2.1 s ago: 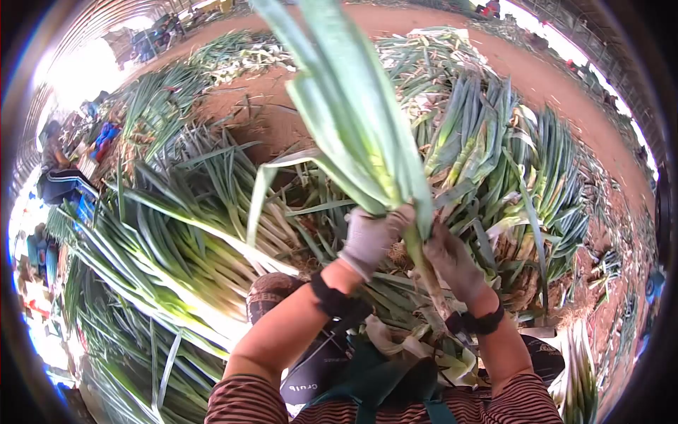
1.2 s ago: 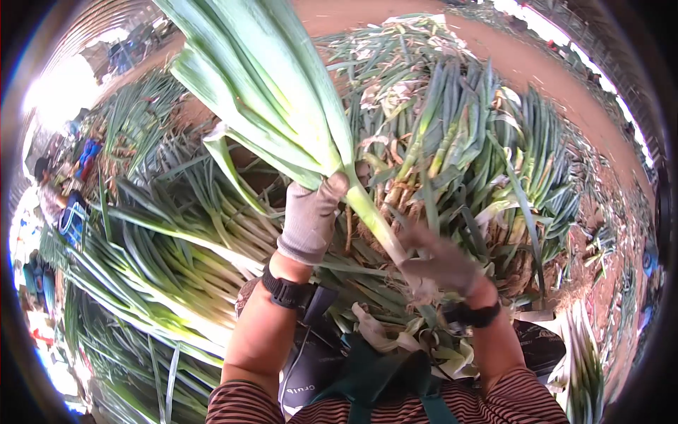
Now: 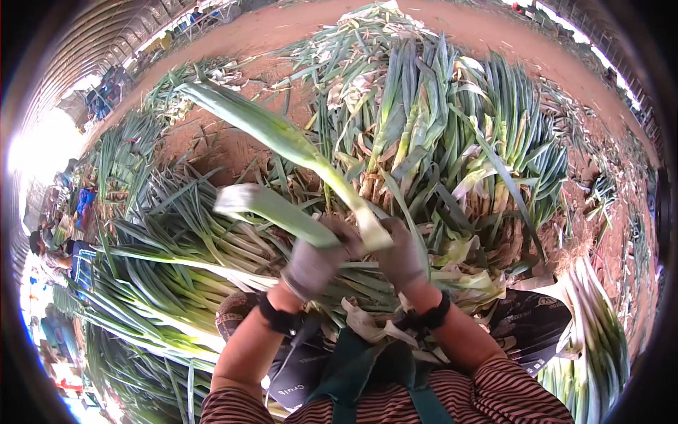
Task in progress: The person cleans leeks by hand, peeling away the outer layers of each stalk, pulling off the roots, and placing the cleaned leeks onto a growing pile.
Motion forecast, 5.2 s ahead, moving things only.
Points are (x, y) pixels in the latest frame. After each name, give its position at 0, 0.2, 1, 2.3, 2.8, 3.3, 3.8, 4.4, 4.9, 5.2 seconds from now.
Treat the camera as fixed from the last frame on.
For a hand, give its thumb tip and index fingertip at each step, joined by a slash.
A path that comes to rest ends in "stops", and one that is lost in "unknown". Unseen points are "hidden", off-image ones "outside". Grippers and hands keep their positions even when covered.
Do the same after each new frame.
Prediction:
leek with broad green leaves: (323, 170) (338, 160) (266, 208) (235, 224) (232, 222) (242, 226) (260, 252) (143, 270) (179, 279) (179, 279)
bunch of leek leaves and peelings: (371, 291) (371, 291) (371, 291) (371, 291) (371, 291) (371, 291) (371, 291) (371, 291) (393, 296) (395, 300)
left hand: (356, 247)/(354, 239) (358, 287)/(367, 287) (248, 196)/(264, 171) (197, 209)/(207, 185) (195, 209)/(206, 192) (204, 217)/(209, 191) (226, 226)/(240, 215) (119, 245)/(131, 238) (326, 303)/(325, 299) (376, 310)/(380, 311)
right hand: (372, 237)/(381, 226) (398, 230)/(401, 214) (307, 221)/(305, 210) (394, 275)/(404, 255) (423, 301)/(432, 289) (331, 261)/(325, 267) (433, 359)/(443, 370) (466, 256)/(473, 255) (457, 261)/(465, 265) (437, 292)/(430, 292)

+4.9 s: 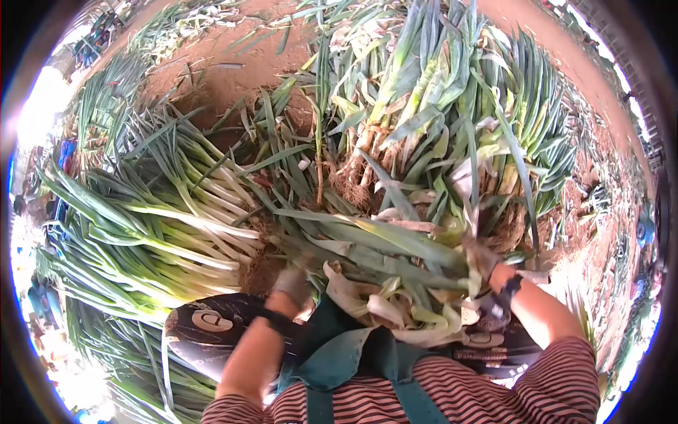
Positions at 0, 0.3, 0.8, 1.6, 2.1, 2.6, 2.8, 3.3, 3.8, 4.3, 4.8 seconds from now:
leek with long green leaves: (424, 90) (424, 90) (424, 90) (424, 90) (424, 90) (424, 90) (424, 90) (415, 97) (440, 83) (450, 144) (514, 172)
bunch of leek leaves and peelings: (381, 265) (381, 267) (371, 175) (242, 95) stops
left hand: (308, 268)/(307, 261) (362, 280)/(366, 280) (351, 244)/(373, 206) (192, 143)/(203, 137) (311, 225)/(309, 209) (345, 253)/(339, 241) (341, 227)/(338, 223) (363, 220)/(358, 211) (370, 182)/(368, 179) (450, 118)/(445, 125) (524, 199)/(515, 200)
right hand: (457, 240)/(462, 243) (429, 268)/(421, 265) (447, 230)/(440, 205) (331, 95)/(339, 96) (349, 271)/(360, 258) (413, 241)/(410, 238) (438, 189)/(436, 187) (377, 160)/(396, 163) (429, 145)/(427, 154) (447, 288)/(463, 261) (495, 271)/(507, 257)

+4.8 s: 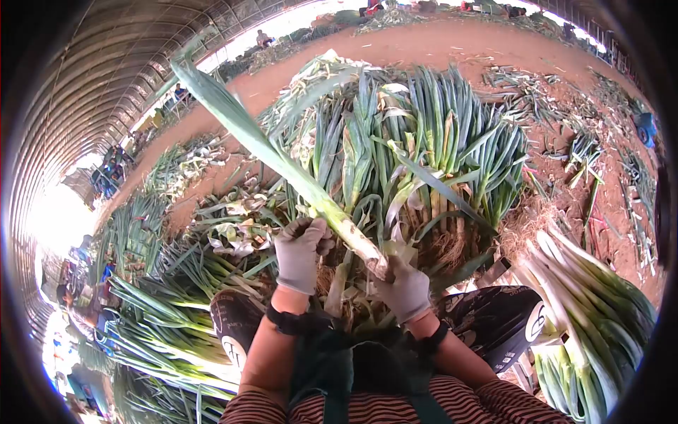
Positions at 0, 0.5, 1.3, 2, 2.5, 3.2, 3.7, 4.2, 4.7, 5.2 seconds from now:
leek with long green leaves: (326, 207) (309, 201) (316, 170) (282, 211) (284, 201) (293, 203) (301, 224) (295, 221) (309, 219) (314, 196)
left hand: (316, 219)/(318, 223) (315, 212)/(318, 207) (308, 199)/(324, 198) (291, 211)/(301, 205) (304, 236)/(299, 223) (320, 253)/(317, 238) (355, 300)/(356, 297) (281, 214)/(287, 205) (305, 236)/(301, 231) (291, 272)/(304, 276)
right hand: (375, 277)/(387, 263) (378, 274)/(392, 267) (374, 271)/(390, 261) (364, 285)/(378, 270) (358, 292)/(368, 282) (362, 299)/(362, 285) (359, 298)/(356, 291) (351, 297)/(354, 287) (365, 283)/(373, 270) (367, 281)/(374, 267)

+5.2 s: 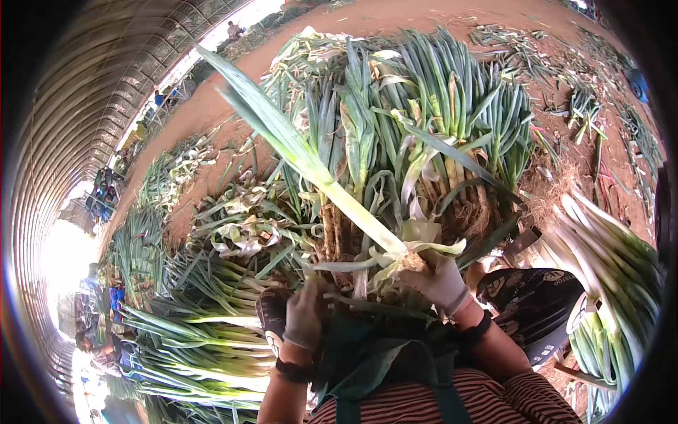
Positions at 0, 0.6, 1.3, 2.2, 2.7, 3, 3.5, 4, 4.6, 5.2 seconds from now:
leek with long green leaves: (326, 185) (283, 220) (257, 255) (239, 290) (251, 294) (248, 292) (239, 301) (246, 294) (226, 310) (235, 339)
left hand: (314, 278)/(328, 279) (315, 246)/(321, 239) (229, 250)/(254, 225) (224, 271)/(234, 269) (221, 285)/(233, 283) (211, 284)/(224, 272) (210, 286)/(222, 276) (223, 281)/(238, 279) (204, 310)/(203, 300) (231, 347)/(224, 333)
right hand: (403, 276)/(406, 257) (399, 292)/(386, 289) (381, 298)/(393, 280) (373, 330)/(376, 319) (440, 317)/(447, 302) (321, 320)/(294, 294) (306, 325)/(330, 333) (435, 365)/(457, 355) (393, 317)/(384, 290) (311, 305)/(306, 294)

